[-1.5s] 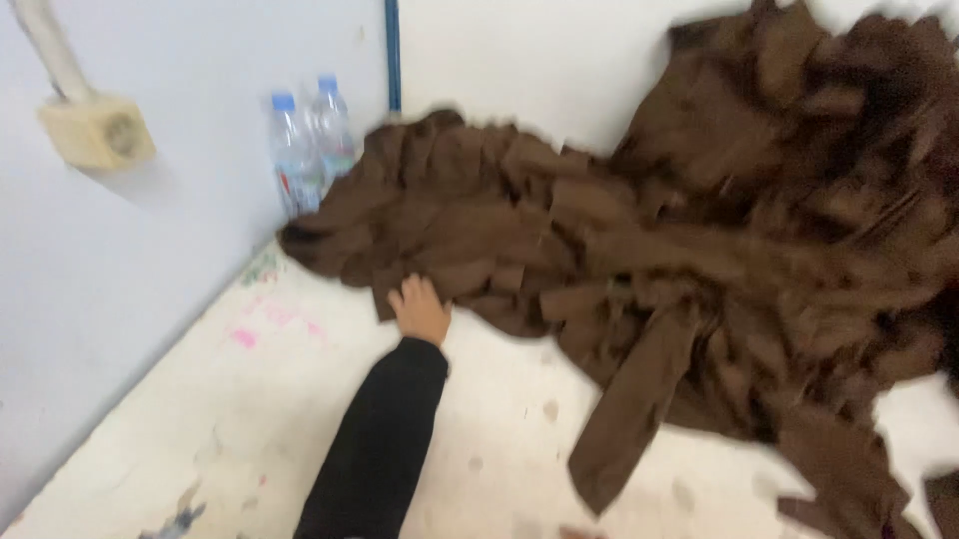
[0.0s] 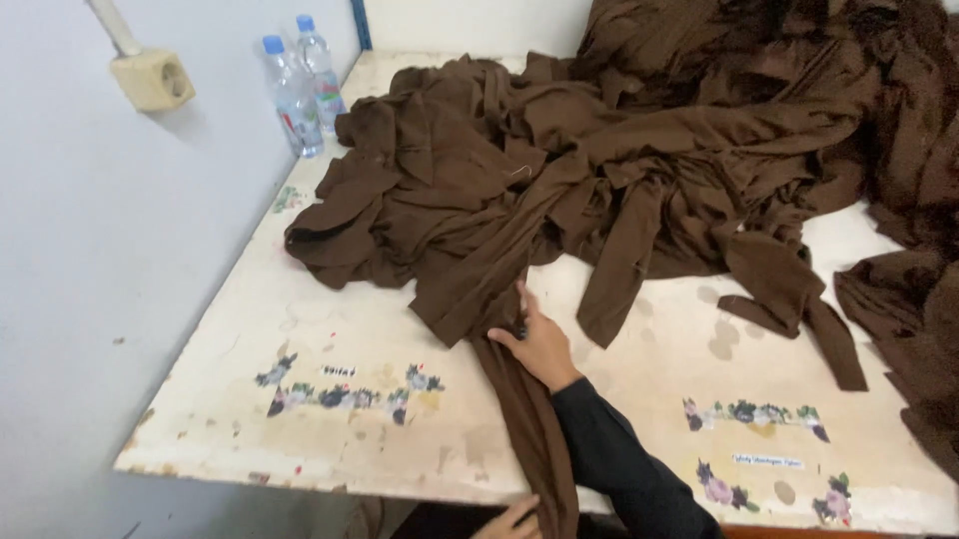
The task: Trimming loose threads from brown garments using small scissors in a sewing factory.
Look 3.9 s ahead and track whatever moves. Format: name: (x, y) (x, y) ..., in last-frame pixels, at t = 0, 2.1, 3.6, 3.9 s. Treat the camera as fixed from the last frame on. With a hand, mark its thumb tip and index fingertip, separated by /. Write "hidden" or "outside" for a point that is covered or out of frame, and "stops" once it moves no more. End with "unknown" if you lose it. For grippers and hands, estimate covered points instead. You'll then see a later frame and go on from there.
brown long-sleeved shirt: (479, 277) (542, 293) (507, 249) (507, 231)
black and teal thread snips: (521, 325) hidden hidden (617, 182)
left hand: (533, 531)/(536, 531) (435, 217)/(444, 215) (526, 245)/(507, 193) (500, 238)/(497, 207)

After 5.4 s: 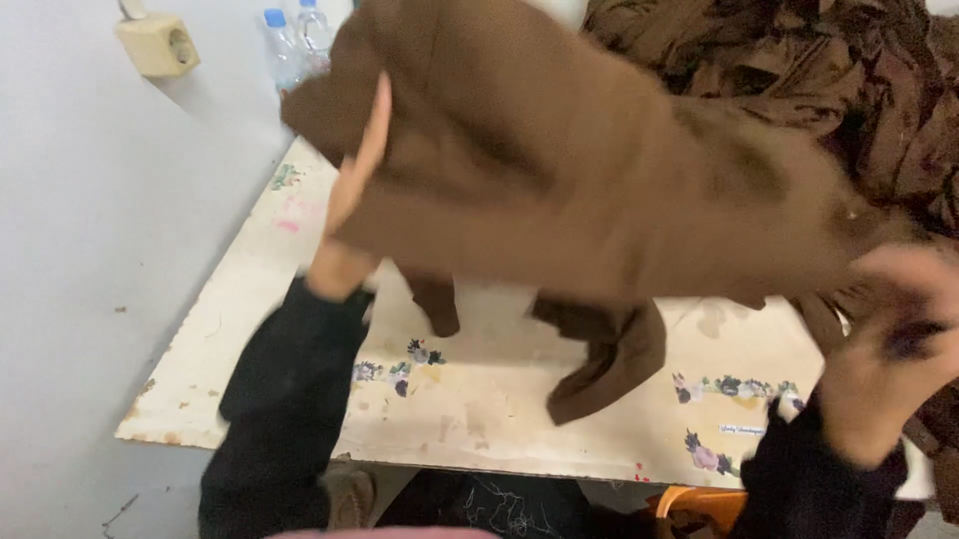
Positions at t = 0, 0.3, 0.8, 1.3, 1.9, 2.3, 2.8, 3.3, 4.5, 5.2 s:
brown long-sleeved shirt: (562, 187) (520, 306) (516, 323) (525, 324) (536, 324) (532, 342) (542, 335) (562, 295) (566, 289) (572, 289)
black and teal thread snips: (914, 338) (697, 467) (658, 265) (648, 283) (633, 309) (639, 333) (621, 277) (653, 234) (668, 240) (673, 258)
left hand: (417, 175)/(384, 96) (351, 392)/(341, 331) (446, 233)/(399, 208) (288, 266)/(302, 246) (401, 272)/(430, 246) (436, 328)/(444, 274) (502, 261)/(497, 260) (543, 198)/(548, 199) (564, 242)/(567, 231) (584, 263)/(587, 265)
right hand: (848, 313)/(806, 303) (713, 475)/(666, 441) (644, 275)/(673, 245) (780, 287)/(767, 285) (638, 325)/(613, 299) (609, 349)/(609, 310) (580, 272)/(581, 241) (615, 219)/(619, 230) (638, 220)/(635, 248) (626, 234)/(631, 224)

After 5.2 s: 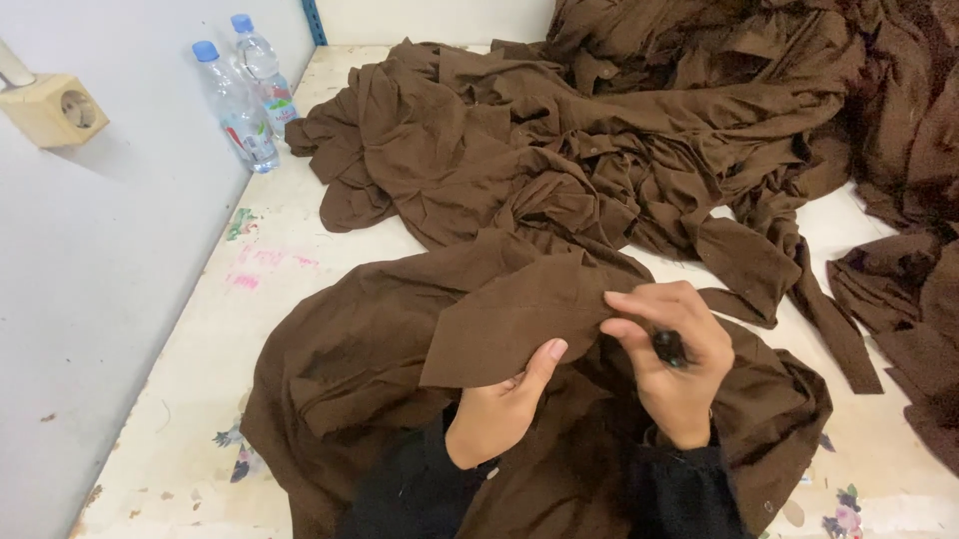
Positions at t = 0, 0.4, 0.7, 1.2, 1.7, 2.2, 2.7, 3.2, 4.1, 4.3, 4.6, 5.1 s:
black and teal thread snips: (668, 347) (652, 341) (685, 338) (645, 318) (634, 331) (629, 327) (641, 337) (656, 343) (637, 349) (593, 357) (562, 359) (585, 362)
left hand: (560, 350)/(565, 347) (568, 353)/(563, 367) (569, 352)/(537, 392) (547, 345)/(544, 347) (546, 343)/(542, 351) (548, 345)/(549, 341) (526, 327)/(537, 317) (554, 332)/(545, 293) (550, 348)/(506, 304) (554, 343)/(564, 308) (547, 357)/(534, 299) (561, 362)/(535, 302)
right hand: (608, 316)/(613, 302) (623, 303)/(616, 323) (641, 323)/(638, 341) (629, 327)/(632, 286) (614, 326)/(616, 307) (607, 321)/(613, 304) (601, 311)/(620, 283) (607, 316)/(622, 258) (588, 359)/(609, 302) (575, 364)/(585, 326) (555, 371)/(555, 347) (561, 370)/(568, 340)

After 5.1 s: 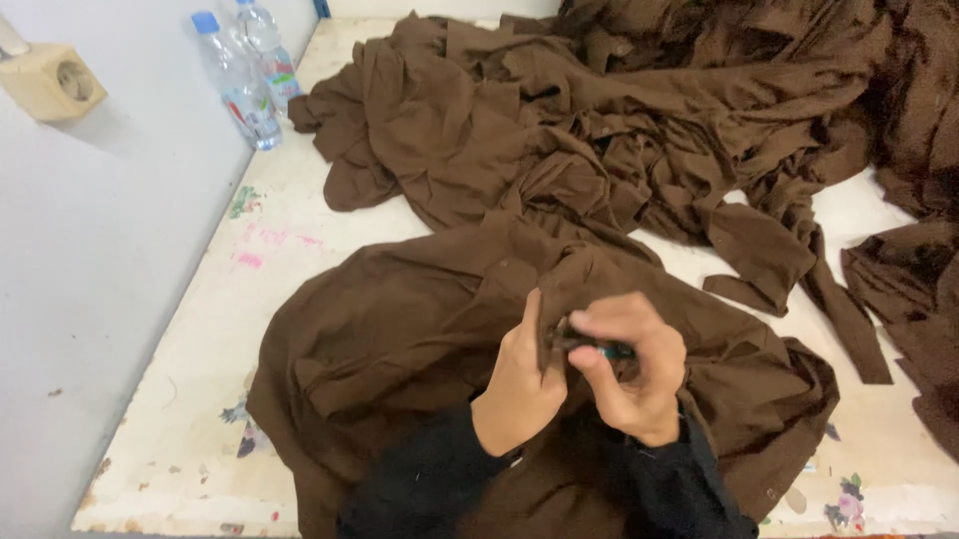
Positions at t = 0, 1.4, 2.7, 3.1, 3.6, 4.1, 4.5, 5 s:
brown long-sleeved shirt: (547, 374) (555, 377) (550, 379) (541, 382) (535, 398) (520, 405) (512, 408) (523, 409)
black and teal thread snips: (596, 347) (637, 335) (657, 329) (702, 352) (863, 377) (751, 447) (678, 491) (694, 513)
left hand: (569, 347)/(544, 285) (574, 310)/(573, 329) (566, 310)/(570, 312) (540, 290)/(543, 309) (461, 314)/(476, 298) (547, 439)/(579, 442) (571, 514)/(569, 452) (566, 474)/(546, 474)
right hand: (571, 355)/(579, 325) (587, 288)/(597, 292) (595, 300)/(598, 279) (679, 352)/(651, 319) (829, 337)/(818, 327) (728, 404)/(698, 376) (711, 440)/(682, 431) (663, 487)/(670, 437)

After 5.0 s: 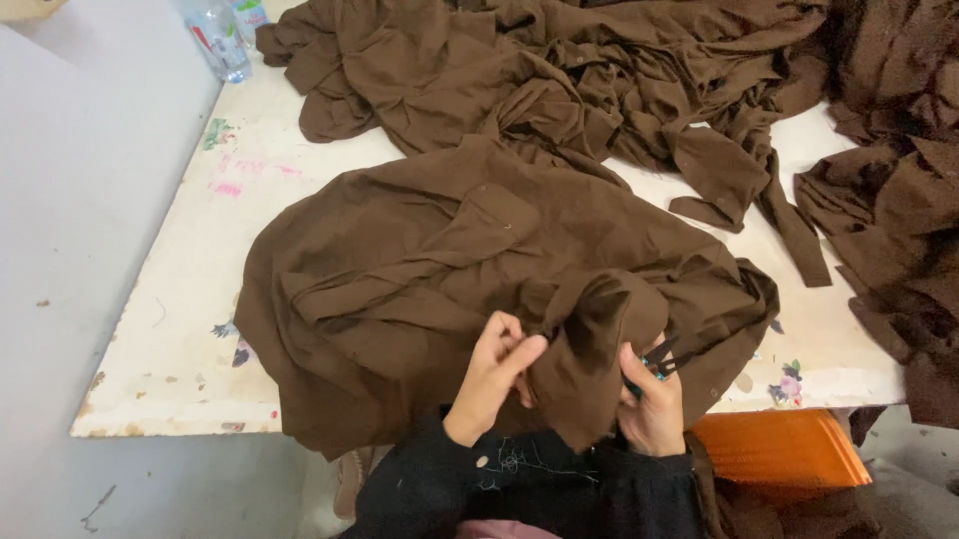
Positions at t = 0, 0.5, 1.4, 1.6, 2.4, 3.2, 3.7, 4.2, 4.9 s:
brown long-sleeved shirt: (502, 292) (503, 292) (510, 290) (500, 283) (524, 253) (527, 218) stops
black and teal thread snips: (650, 367) (645, 348) (623, 408) (609, 382) (628, 225) (615, 184) (601, 192) (601, 192) (648, 189)
left hand: (541, 340)/(524, 344) (505, 332)/(527, 330) (564, 370)/(581, 368) (550, 366)/(549, 360) (554, 210)/(555, 228) (555, 186)/(548, 202) (563, 193)/(554, 206) (566, 195)/(557, 203) (566, 193)/(562, 194)
right hand: (624, 348)/(631, 310) (624, 325)/(624, 330) (575, 370)/(577, 348) (557, 358)/(551, 356) (561, 217)/(560, 212) (601, 184)/(605, 164) (583, 195)/(593, 183) (581, 192)/(591, 181) (619, 198)/(617, 174)

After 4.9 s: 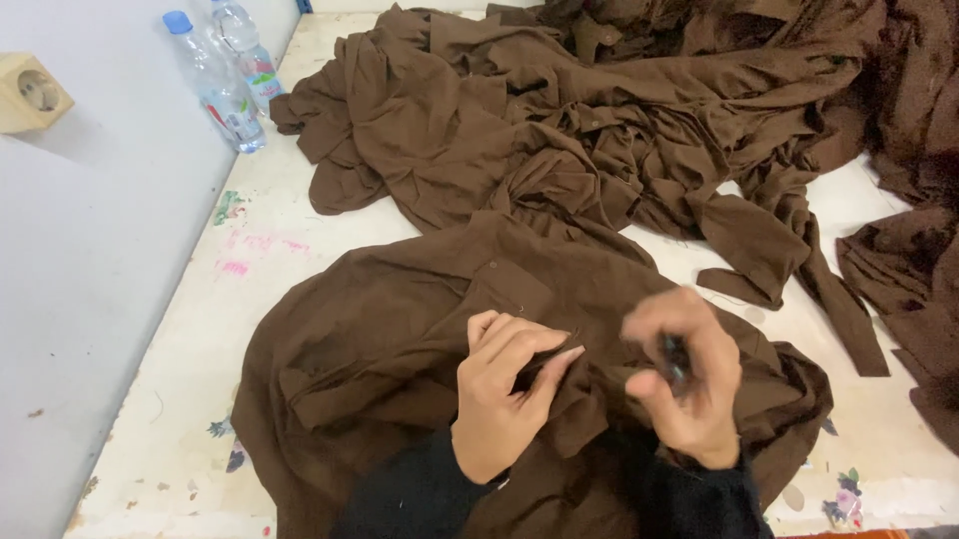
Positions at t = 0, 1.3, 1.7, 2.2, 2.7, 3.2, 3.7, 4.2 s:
black and teal thread snips: (673, 359) (643, 372) (645, 347) (613, 357) (633, 373) (666, 365) (618, 364) (664, 360)
left hand: (574, 348)/(569, 350) (554, 357)/(556, 366) (546, 360)/(541, 371) (560, 368)/(550, 375) (568, 375)/(552, 388) (563, 378)/(547, 393) (568, 377)/(554, 392) (554, 381)/(555, 391)
right hand: (637, 374)/(635, 328) (587, 333)/(578, 339) (614, 360)/(620, 317) (585, 360)/(591, 341) (583, 364)/(581, 335) (631, 376)/(628, 337) (601, 368)/(602, 347) (632, 362)/(634, 334)

